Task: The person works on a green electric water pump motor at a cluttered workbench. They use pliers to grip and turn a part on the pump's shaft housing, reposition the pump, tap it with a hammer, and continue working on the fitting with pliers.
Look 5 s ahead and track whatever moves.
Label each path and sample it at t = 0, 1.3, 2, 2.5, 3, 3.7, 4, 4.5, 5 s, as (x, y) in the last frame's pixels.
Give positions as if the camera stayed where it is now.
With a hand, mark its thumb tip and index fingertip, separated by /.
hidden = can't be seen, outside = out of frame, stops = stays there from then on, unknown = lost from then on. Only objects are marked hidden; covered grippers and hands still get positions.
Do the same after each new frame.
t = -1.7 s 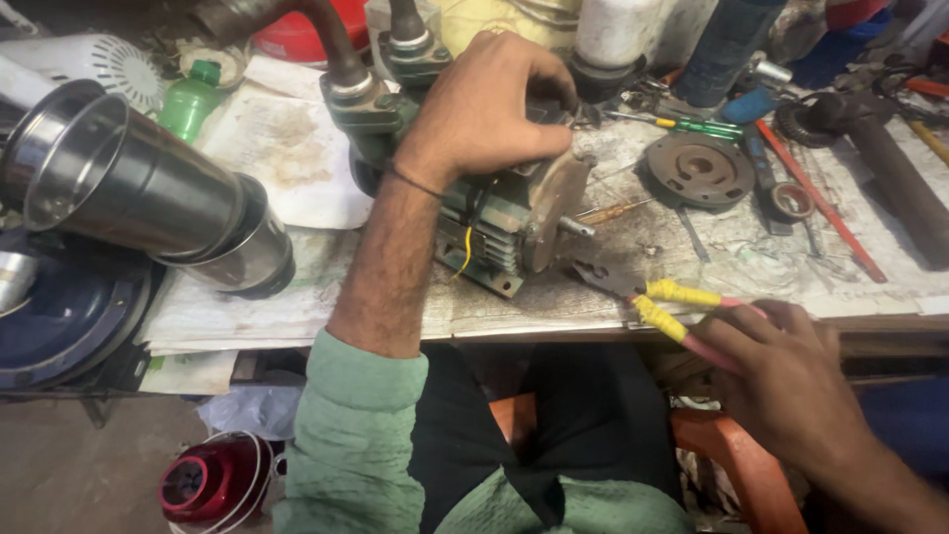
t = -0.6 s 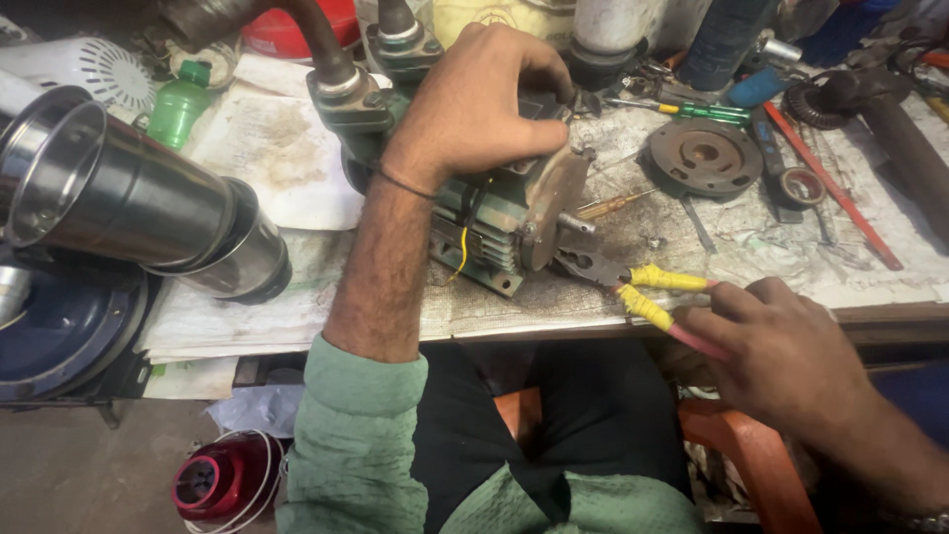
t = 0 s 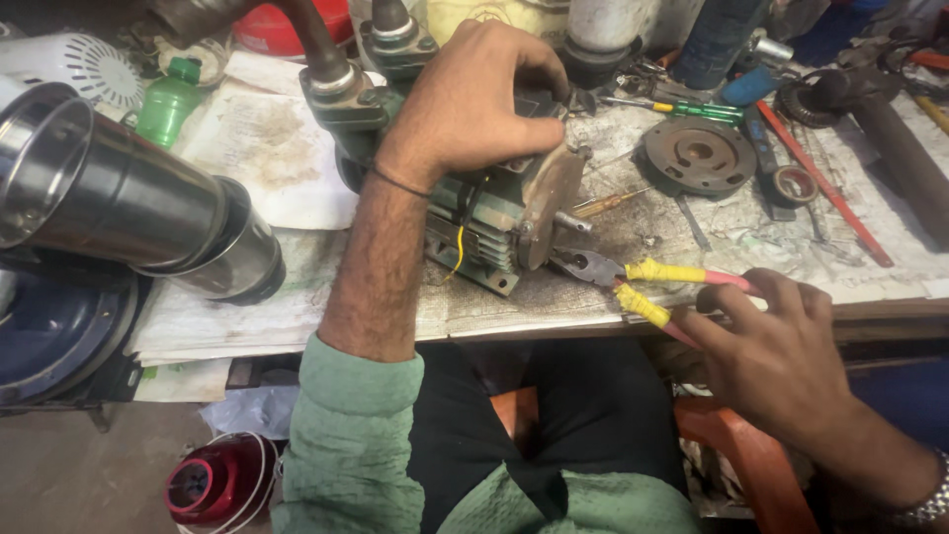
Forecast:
green electric water pump: (452, 181) (441, 178) (430, 164) (413, 173) (425, 161) (422, 100) (429, 81) (442, 70) (433, 51)
pliers with red and yellow handles: (635, 285) (628, 285) (625, 276) (778, 214) hidden hidden hidden (903, 116) (903, 116)
flat steel chisel: (765, 154) (765, 154) (765, 154) (765, 154) (765, 154) (779, 77) (888, 61) (791, 102) (586, 210)
black tape roll: (793, 185) (793, 185) (793, 185) (793, 185) (776, 171) (892, 84) (910, 52) stops
left hand: (553, 122)/(557, 84) (540, 117)/(545, 77) (530, 104)/(535, 64) (510, 116)/(523, 71) (531, 125)/(536, 69) (513, 42)/outside outside (585, 25)/outside outside
right hand: (701, 348)/(683, 315) (702, 340)/(676, 313) (697, 344)/(654, 307) (801, 292)/(809, 284) (759, 190)/(787, 149) (759, 128)/(782, 155) (859, 120)/(827, 125) (730, 198)/(705, 207) (545, 280)/(535, 276)

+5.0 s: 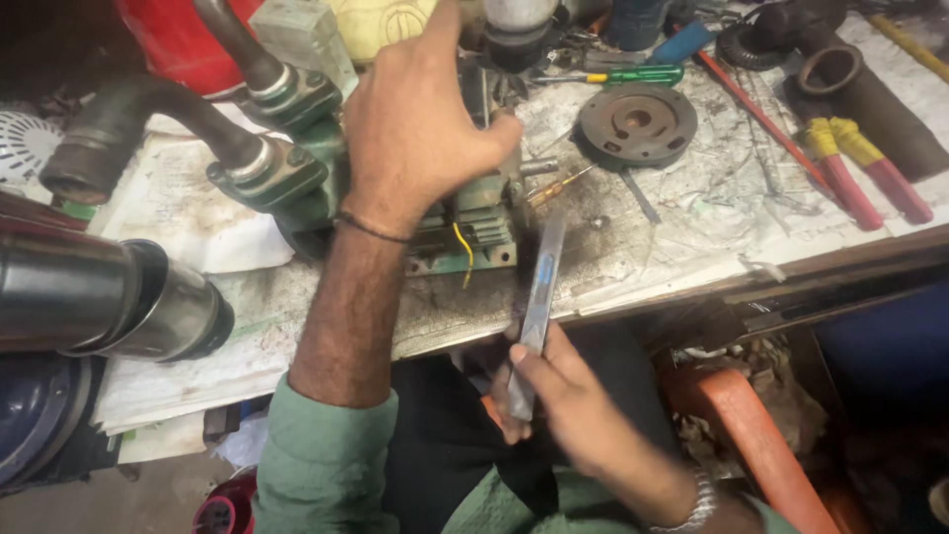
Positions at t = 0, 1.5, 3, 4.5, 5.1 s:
green electric water pump: (378, 190) (414, 146) (468, 148) (466, 154) (462, 156)
pliers with red and yellow handles: (830, 136) (830, 136) (857, 103) (634, 222) (631, 227)
flat steel chisel: (537, 314) (563, 194) (680, 184) stops
left hand: (507, 112)/(462, 26) (528, 86)/(484, 26) (558, 142)/(544, 69) (544, 130)/(527, 72) (545, 133)/(525, 72)
right hand: (520, 355)/(512, 350) (571, 201)/(576, 219) (698, 308)/(705, 286) (701, 269)/(678, 245) (701, 291)/(666, 267)

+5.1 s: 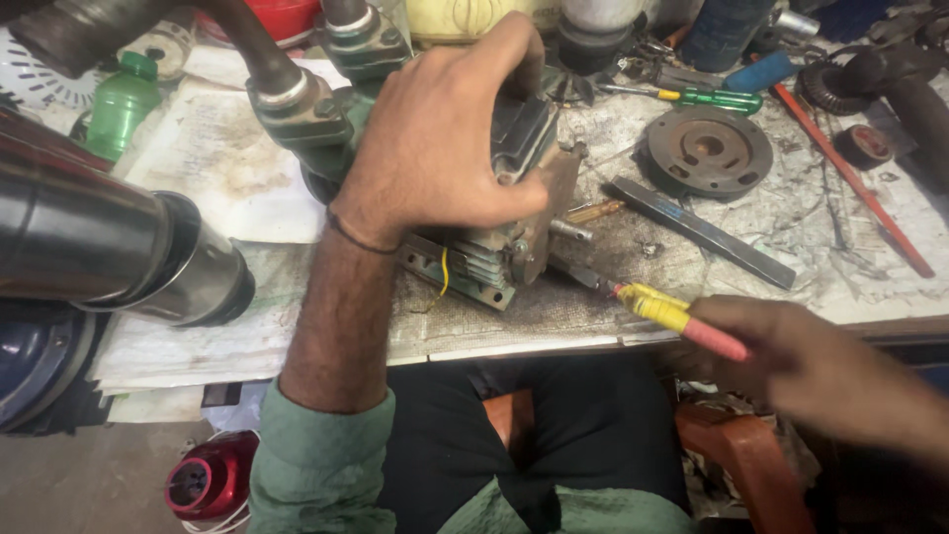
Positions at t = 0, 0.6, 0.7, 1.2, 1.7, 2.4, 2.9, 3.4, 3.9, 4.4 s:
green electric water pump: (423, 178) (424, 183) (423, 184) (424, 185) (423, 188) (431, 182) (436, 187) (460, 208) (474, 222) (475, 222)
pliers with red and yellow handles: (638, 297) (634, 297) (634, 297) (636, 298) (632, 300) (642, 295) (649, 297) (704, 355) (672, 346) (660, 323)
left hand: (542, 163)/(526, 73) (531, 171)/(517, 91) (535, 171)/(518, 91) (534, 174)/(523, 88) (533, 176)/(518, 99) (546, 172)/(528, 86) (552, 174)/(533, 93) (591, 210)/(577, 119) (585, 223)/(570, 147) (578, 226)/(564, 150)
right hand: (712, 386)/(672, 345) (714, 368)/(676, 318) (717, 369)/(682, 319) (723, 373)/(672, 335) (711, 367)/(677, 327) (722, 372)/(679, 320) (729, 382)/(701, 335) (771, 409)/(755, 379) (758, 403)/(718, 359) (739, 371)/(720, 340)

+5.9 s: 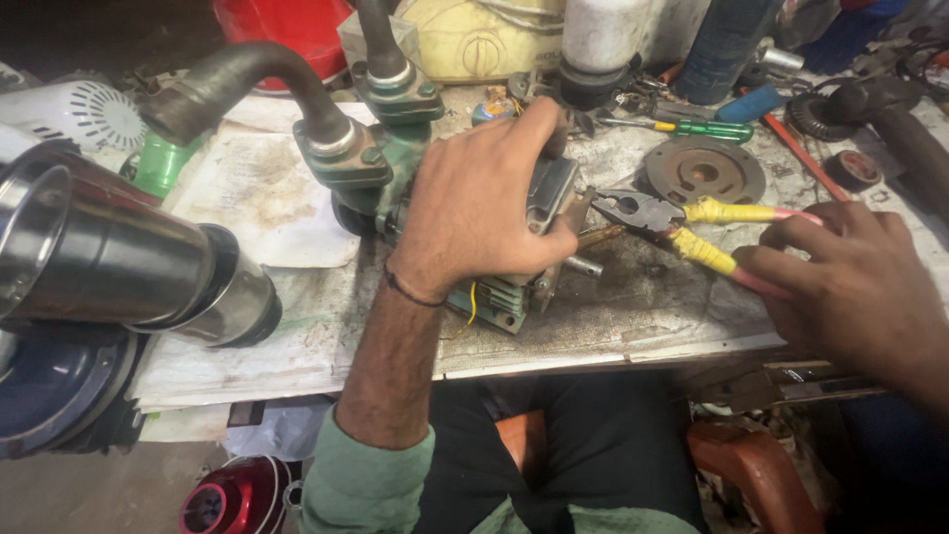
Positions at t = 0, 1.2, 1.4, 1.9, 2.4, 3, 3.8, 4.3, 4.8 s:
green electric water pump: (454, 212) (478, 227) (479, 229) (480, 233) (484, 237) (499, 230) (508, 230) (507, 225) (509, 222)
pliers with red and yellow handles: (692, 227) (819, 212) stops
hammer with wooden handle: (904, 139) (904, 139) (904, 139) (904, 139) (904, 139) (904, 139) (939, 260) (711, 312) (720, 310)
left hand: (570, 213)/(549, 134) (581, 226)/(566, 155) (585, 231)/(569, 150) (586, 233)/(570, 162) (596, 235)/(577, 166) (591, 222)/(591, 151) (660, 160)/(592, 161) (648, 135)/(597, 161) (658, 131)/(609, 164)
right hand: (761, 291)/(752, 265) (596, 286)/(610, 273) (604, 263)/(610, 294) (593, 290)/(611, 271) (626, 267)/(635, 285) (836, 248)/(836, 223) (885, 343)/(861, 337) (697, 381)/(674, 350) (704, 383)/(688, 350)

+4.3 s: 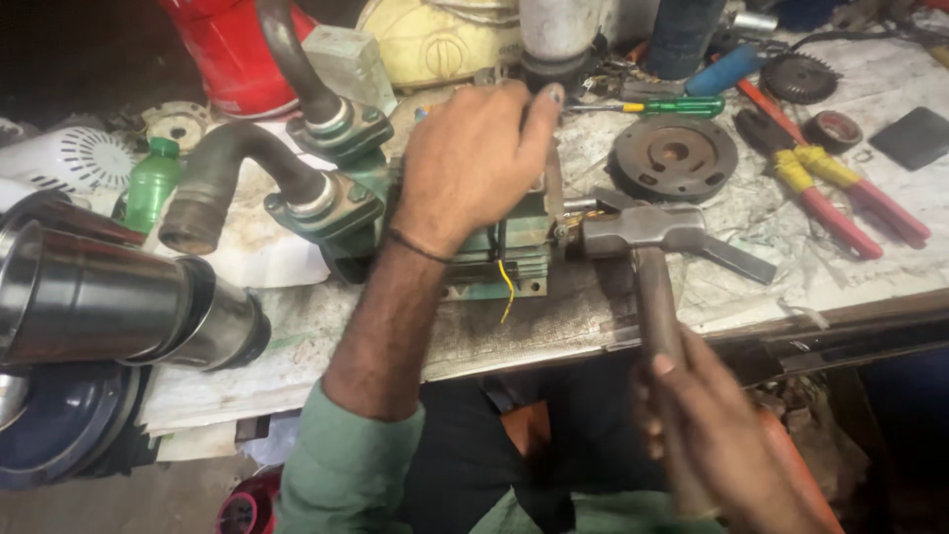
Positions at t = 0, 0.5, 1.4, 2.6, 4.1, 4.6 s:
green electric water pump: (427, 215) (430, 211) (444, 212) (514, 225) (543, 226) (543, 226)
hammer with wooden handle: (652, 289) (663, 286) (676, 215) (785, 251) (686, 263) (588, 314)
left hand: (555, 97)/(516, 134) (566, 91)/(529, 135) (570, 95)/(545, 131) (523, 265)/(401, 231) (518, 272)/(432, 246) (525, 297)/(466, 276)
right hand: (660, 365)/(640, 332) (668, 366)/(655, 331) (678, 289)/(658, 254) (810, 297)/(790, 314) (711, 303)/(720, 259) (678, 321)/(629, 276)

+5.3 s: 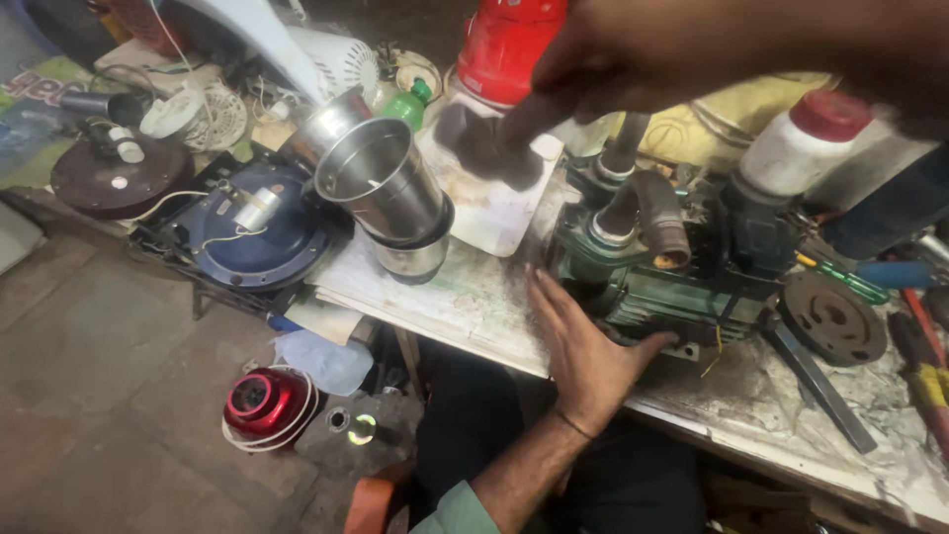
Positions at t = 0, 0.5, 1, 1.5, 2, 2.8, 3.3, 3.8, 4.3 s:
green electric water pump: (664, 270) (668, 272) (677, 280) (677, 280) (677, 280) (638, 317) (640, 313) (656, 316) (651, 314)
hammer with wooden handle: (522, 126) (495, 126) (572, 191) (592, 202) (582, 225) (538, 237) (520, 238) (476, 191) (556, 215)
stacked steel mixer jars: (391, 197) (391, 197) (391, 197) (367, 170) (389, 193) (407, 229) stops
left hand: (674, 337)/(535, 269) (667, 334)/(540, 282) (518, 285)/(402, 284) (440, 199)/(335, 190) (460, 217)/(353, 200) (667, 387)/(580, 327) (650, 358)/(601, 344) stops
right hand: (604, 140)/(573, 106) (567, 170)/(549, 151) (611, 179)/(597, 177) (643, 194)/(615, 189) (625, 219)/(605, 212) (570, 253)/(593, 241) (531, 237)/(544, 227) (610, 227)/(600, 213) (609, 224)/(604, 211)

